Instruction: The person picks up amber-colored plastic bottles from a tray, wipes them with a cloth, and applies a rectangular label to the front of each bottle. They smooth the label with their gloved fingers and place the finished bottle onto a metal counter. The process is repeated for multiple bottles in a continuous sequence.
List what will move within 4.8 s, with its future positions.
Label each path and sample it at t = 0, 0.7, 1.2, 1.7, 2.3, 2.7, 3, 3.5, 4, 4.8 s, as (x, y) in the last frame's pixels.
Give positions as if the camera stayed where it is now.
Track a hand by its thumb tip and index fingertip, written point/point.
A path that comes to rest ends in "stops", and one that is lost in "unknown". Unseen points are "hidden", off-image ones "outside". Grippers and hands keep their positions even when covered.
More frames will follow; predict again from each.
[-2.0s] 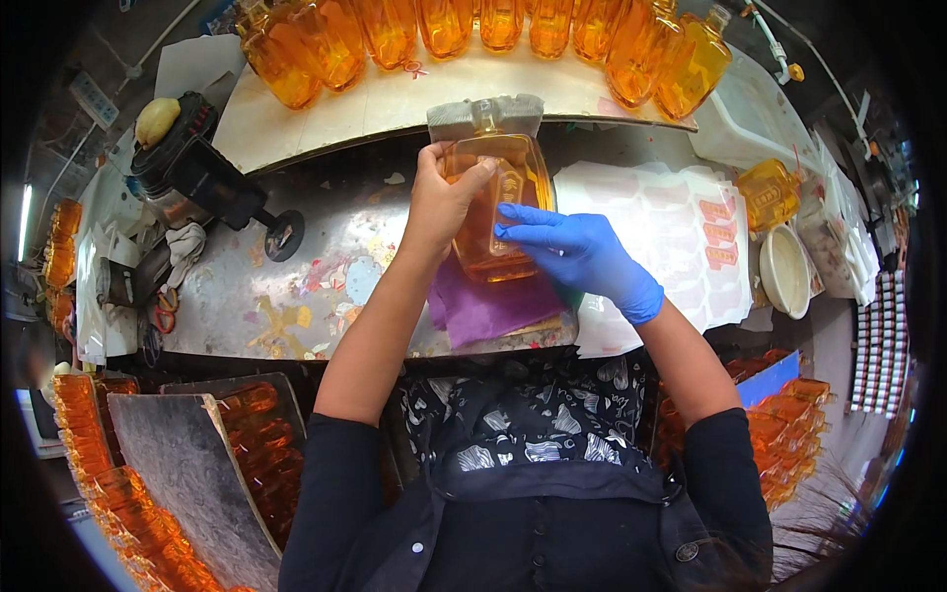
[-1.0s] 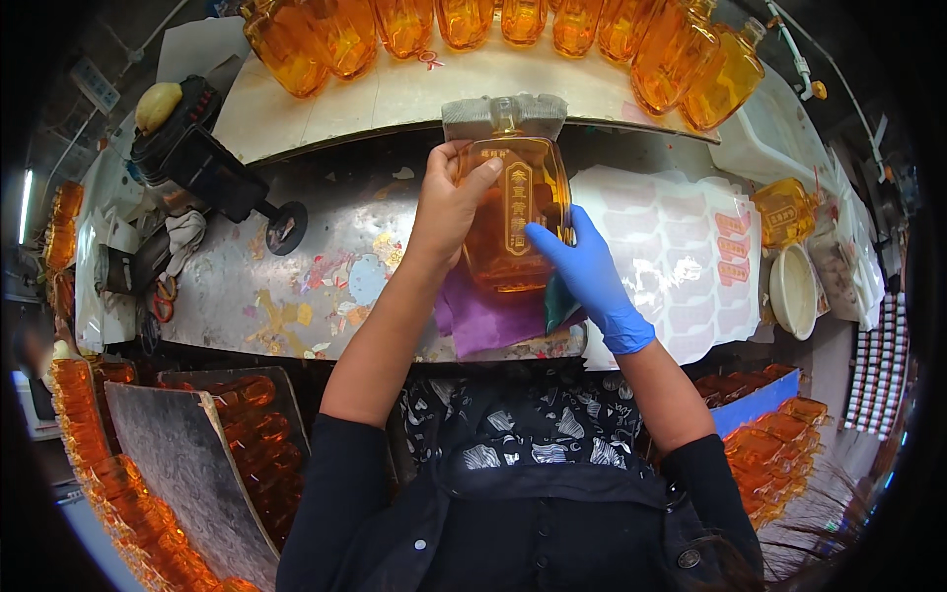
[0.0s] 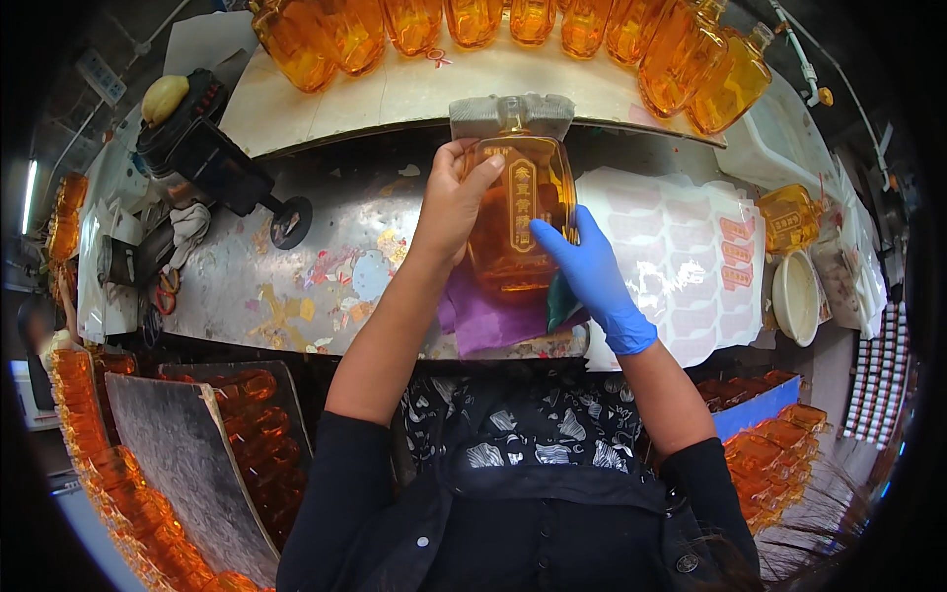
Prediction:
amber bottle: (519, 210) (521, 209) (519, 209) (520, 209) (521, 211) (522, 208) (520, 209) (525, 206) (185, 72) (253, 26)
green scraper card: (562, 302) (561, 301) (562, 300) (563, 301) (604, 235) (516, 159) (529, 292) (540, 309) (619, 291) (596, 278)
left hand: (497, 157)/(482, 141) (498, 156)/(481, 140) (496, 156)/(481, 139) (495, 158)/(482, 139) (524, 228)/(473, 166) (524, 228)/(479, 170) (415, 192)/(435, 175) (508, 169)/(508, 188) (178, 69)/(178, 82) (263, 17)/(249, 39)
right hand: (537, 225)/(546, 214) (534, 230)/(549, 215) (533, 229)/(547, 211) (534, 230)/(546, 212) (620, 218)/(603, 207) (527, 147)/(523, 131) (559, 294)/(531, 288) (566, 309)/(539, 298) (625, 298)/(625, 282) (598, 287)/(598, 268)

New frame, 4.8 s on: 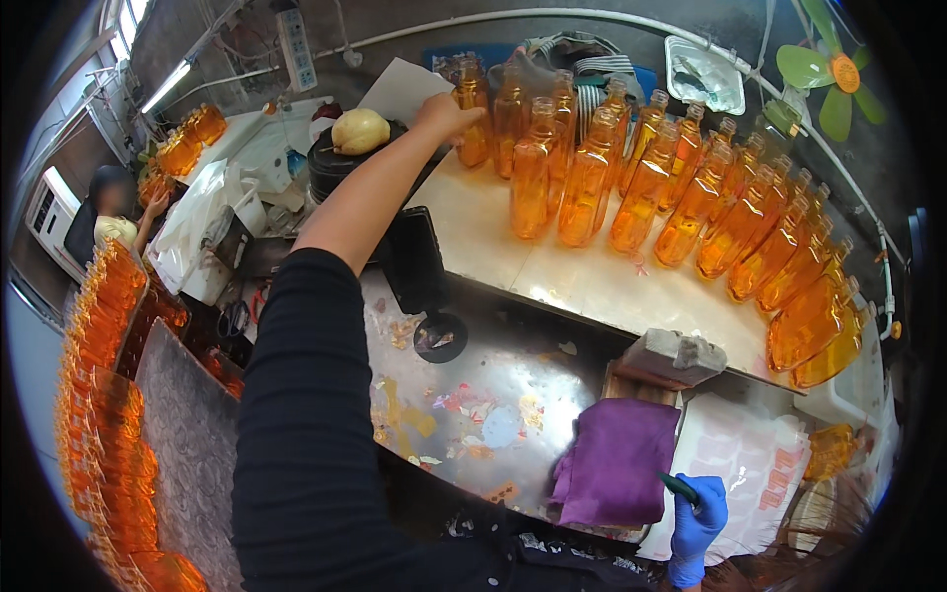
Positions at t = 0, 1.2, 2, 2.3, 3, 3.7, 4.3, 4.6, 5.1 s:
amber bottle: hidden outside (329, 554) (567, 453) (655, 414) (655, 414) (654, 418) (651, 423) (649, 425)
green scraper card: (678, 487) (617, 504) (653, 521) (667, 533) (715, 555) (721, 534) (728, 506) (666, 500) (656, 505)
gold-lettered label: (771, 497) (771, 497) (771, 497) (771, 497) (771, 497) (727, 532) (744, 440) (673, 413) (658, 422)
right hand: (675, 494)/(683, 481) (641, 500)/(627, 486) (674, 510)/(659, 499) (702, 501)/(683, 522) (751, 517)/(758, 505) (699, 558)/(712, 539) (751, 454)/(740, 437) (659, 449)/(653, 435) (675, 442)/(679, 443)

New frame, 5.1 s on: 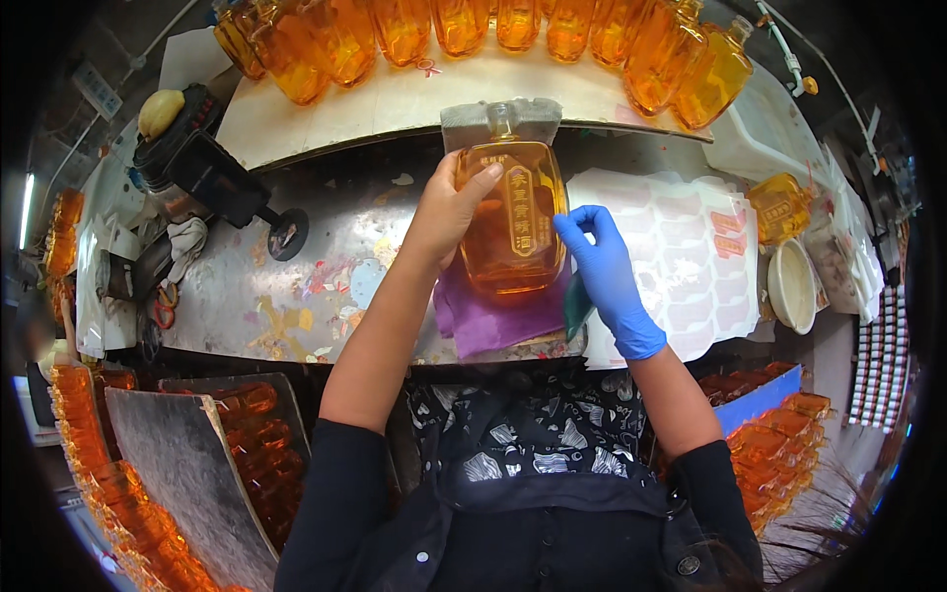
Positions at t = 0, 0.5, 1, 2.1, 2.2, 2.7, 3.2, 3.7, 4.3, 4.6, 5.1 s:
amber bottle: (511, 215) (512, 216) (511, 216) (510, 216) (509, 216) (511, 213) (511, 212) (510, 215) (507, 215) (513, 212) (265, 137)
green scraper card: (576, 305) (562, 310) (559, 311) (558, 308) (559, 308) (602, 269) (615, 262) (520, 208) (511, 203) (511, 287) (615, 308)
left hand: (500, 167)/(486, 152) (501, 176)/(486, 154) (497, 170)/(485, 153) (494, 170)/(486, 153) (494, 169)/(487, 153) (491, 193)/(471, 171) (513, 231)/(469, 178) (518, 239)/(475, 176) (407, 186)/(438, 183) (468, 174)/(480, 185) (283, 138)/(261, 130)
right hand: (556, 225)/(569, 227) (529, 232)/(548, 224) (530, 234)/(546, 227) (531, 231)/(541, 223) (531, 230)/(540, 223) (613, 215)/(587, 218) (622, 259)/(612, 236) (531, 209)/(519, 185) (523, 204)/(506, 186) (545, 280)/(517, 270) (620, 316)/(616, 296)

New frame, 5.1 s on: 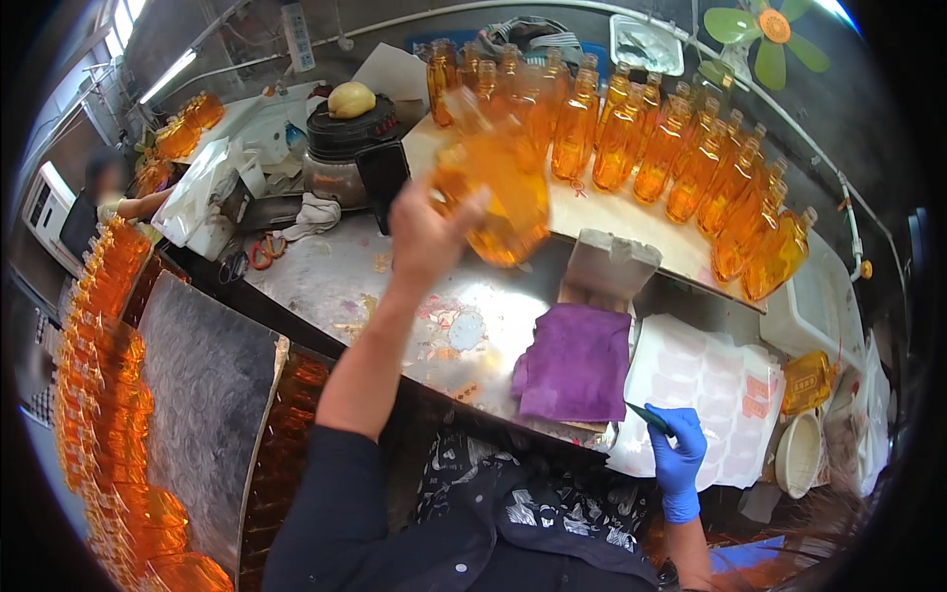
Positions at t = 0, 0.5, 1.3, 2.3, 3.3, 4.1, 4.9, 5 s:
amber bottle: (493, 189) (407, 99) hidden hidden (425, 111) stops
amber bottle: hidden hidden hidden (168, 478) (587, 313) (600, 316) (600, 323) (601, 323)
green scraper card: (650, 419) (623, 409) (584, 390) (559, 432) (713, 454) (700, 496) (620, 409) (619, 409)
gold-lettered label: (753, 408) (753, 408) (753, 408) (753, 408) (755, 409) (709, 443) (606, 326) (607, 323)
left hand: (484, 193)/(465, 176) (405, 91)/(388, 101) (279, 268)/(237, 244) (157, 491)/(155, 477) (580, 289)/(575, 286) (585, 285)/(586, 286) (604, 287)/(592, 270) (604, 284)/(593, 268)
right hand: (651, 428)/(654, 409) (625, 419)/(625, 401) (597, 392)/(588, 380) (568, 428)/(557, 409) (733, 419)/(749, 408) (715, 449)/(708, 444) (618, 363)/(618, 348) (627, 355)/(638, 341)

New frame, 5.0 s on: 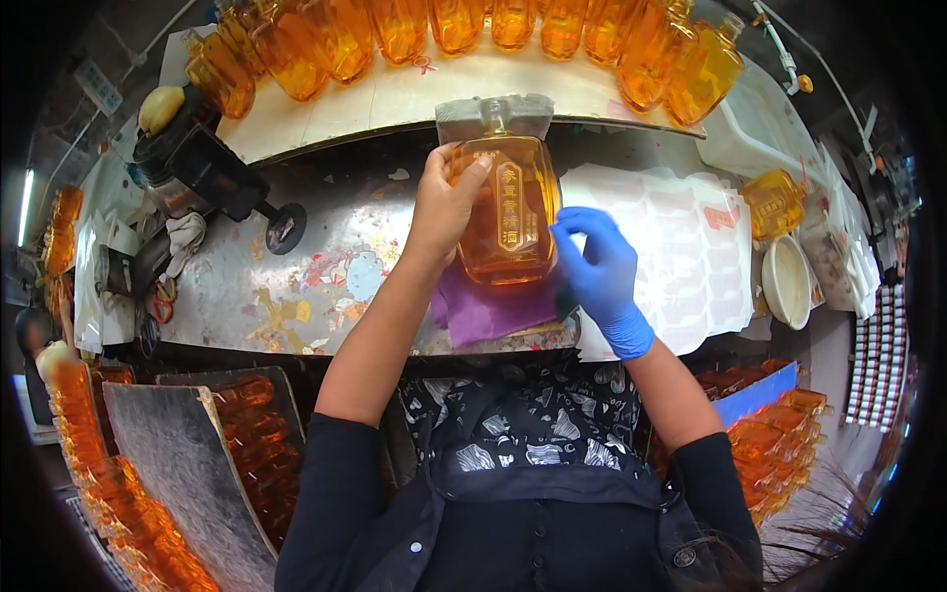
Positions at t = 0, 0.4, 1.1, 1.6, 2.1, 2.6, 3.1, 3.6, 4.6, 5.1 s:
green scraper card: (565, 300) (553, 305) (554, 304) (552, 307) (552, 305) (552, 302) (553, 300) (580, 261) (499, 106) (502, 117)
right hand: (549, 234)/(556, 212) (524, 229)/(538, 220) (525, 228)/(538, 222) (521, 233)/(537, 225) (520, 233)/(542, 230) (519, 227)/(533, 215) (520, 228)/(533, 214) (592, 200)/(560, 210) (519, 134)/(510, 116) (522, 143)/(512, 129)

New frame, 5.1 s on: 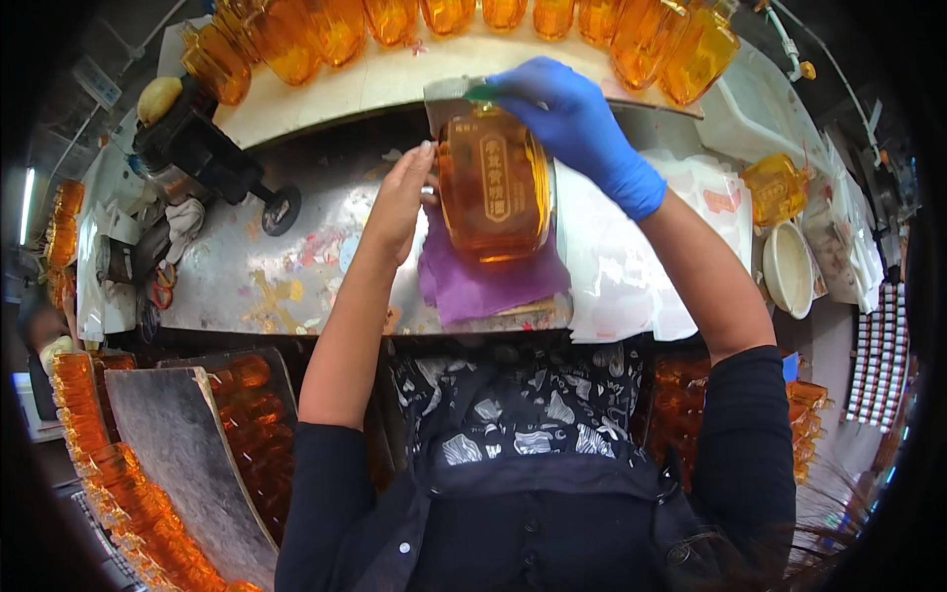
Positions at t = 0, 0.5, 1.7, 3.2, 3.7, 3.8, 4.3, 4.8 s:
amber bottle: (493, 182) (535, 92) hidden (600, 34) stops
amber bottle: hidden hidden outside (479, 182) (491, 180) (492, 177) (495, 184) (495, 186)
green scraper card: (488, 93) (633, 264) (457, 287) (676, 280) (655, 385) (674, 356) (557, 274) (559, 281)
gold-lettered label: (719, 203) (719, 203) hidden (691, 206) (664, 311) (671, 287) (495, 173) (499, 185)
left hand: (427, 149)/(448, 153) (530, 91)/(494, 84) outside (451, 145)/(449, 148) (457, 136)/(463, 144) (462, 137)/(467, 146) (458, 132)/(457, 135) (478, 135)/(466, 128)
right hand: (510, 118)/(498, 104) (635, 279)/(642, 256) (480, 286)/(467, 271) (673, 233)/(683, 211) (664, 323)/(659, 313) (675, 294)/(661, 285) (516, 213)/(495, 194) (525, 206)/(546, 192)

